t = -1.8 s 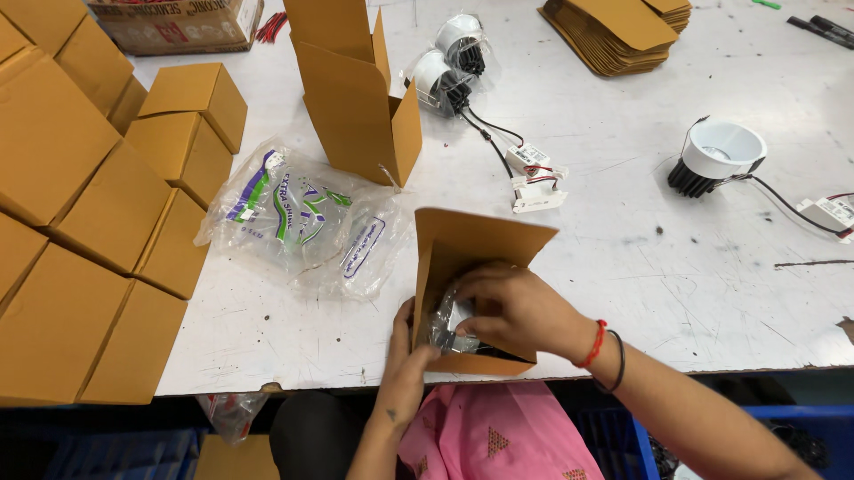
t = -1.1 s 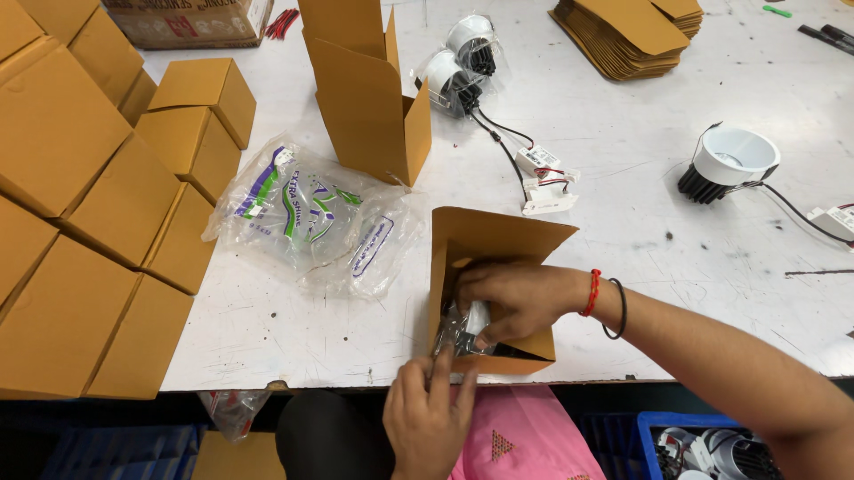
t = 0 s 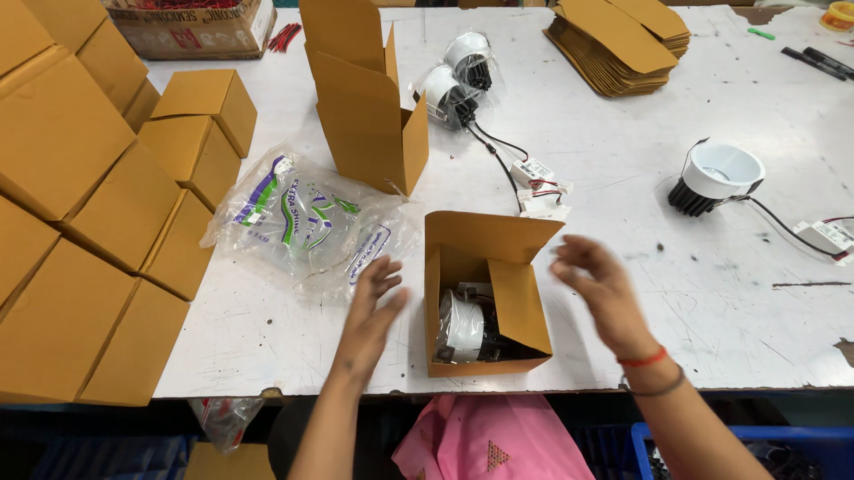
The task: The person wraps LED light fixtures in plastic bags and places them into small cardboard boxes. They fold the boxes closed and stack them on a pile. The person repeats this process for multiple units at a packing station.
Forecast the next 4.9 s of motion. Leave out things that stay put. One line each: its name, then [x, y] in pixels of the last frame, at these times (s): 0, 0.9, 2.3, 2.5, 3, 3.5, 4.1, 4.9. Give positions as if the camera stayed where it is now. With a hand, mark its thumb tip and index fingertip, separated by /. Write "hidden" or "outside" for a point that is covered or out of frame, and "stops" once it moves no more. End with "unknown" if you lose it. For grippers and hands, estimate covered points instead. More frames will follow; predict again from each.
small brown cardboard box: [486, 304] [490, 332] [501, 336] [493, 328] [184, 37] [166, 98] [137, 96] [128, 107]
left hand: [413, 301]/[399, 261] [468, 375]/[468, 286] [495, 401]/[478, 303] [480, 388]/[466, 290] [233, 106]/[128, 31] [176, 110]/[110, 50] [173, 132]/[145, 59] [347, 134]/[340, 137]
right hand: [555, 275]/[554, 247] [527, 381]/[483, 279] [494, 393]/[467, 296] [564, 283]/[527, 247] [503, 275]/[495, 269] [514, 284]/[506, 282] [513, 289]/[505, 286] [542, 235]/[549, 225]

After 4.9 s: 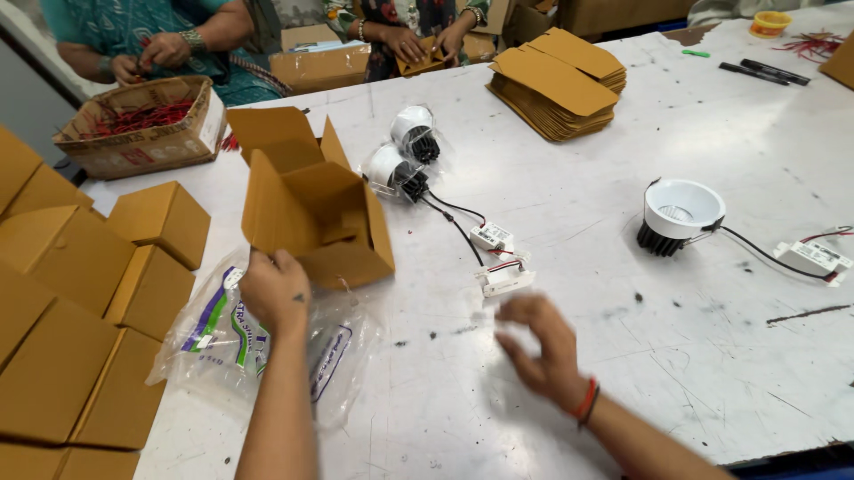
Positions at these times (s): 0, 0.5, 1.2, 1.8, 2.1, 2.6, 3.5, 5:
small brown cardboard box: [320, 227] [389, 352] [394, 360] [437, 414] [443, 415] [455, 393] [452, 392] [456, 382]
plastic-wrapped LED light fixture: [395, 175] [384, 172] [482, 278] [508, 319] [597, 347] [429, 435] [424, 459] [453, 423]
left hand: [281, 249]/[276, 251] [301, 353]/[289, 331] [308, 359]/[306, 337] [347, 396]/[368, 371] [354, 392]/[376, 368] [356, 392]/[381, 363] [372, 379]/[386, 353] [384, 401]/[367, 329]
right hand: [495, 326]/[499, 314] [403, 219]/[416, 200] [512, 338]/[523, 334] [484, 350]/[519, 277] [589, 383]/[582, 335] outside/[452, 379] outside/[455, 462] [576, 452]/[578, 375]

